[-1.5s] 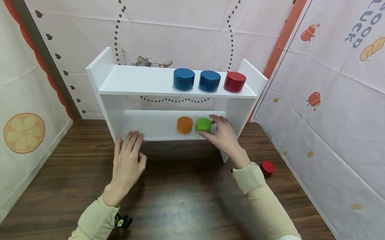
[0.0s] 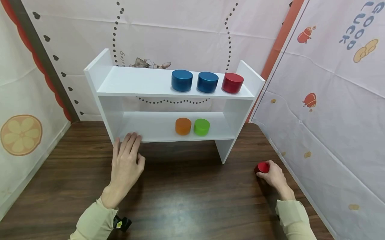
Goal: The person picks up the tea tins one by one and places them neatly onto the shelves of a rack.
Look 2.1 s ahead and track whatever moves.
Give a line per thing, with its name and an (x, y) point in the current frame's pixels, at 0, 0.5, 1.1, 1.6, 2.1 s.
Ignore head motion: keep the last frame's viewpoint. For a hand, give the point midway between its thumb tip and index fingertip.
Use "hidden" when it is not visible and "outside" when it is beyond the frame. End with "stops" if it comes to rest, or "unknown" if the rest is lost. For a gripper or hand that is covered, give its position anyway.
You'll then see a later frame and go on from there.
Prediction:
small red tea tin: (262, 169) (253, 160) (243, 146) (230, 135) (221, 126)
right hand: (261, 169) (251, 160) (240, 146) (227, 136) (219, 126)

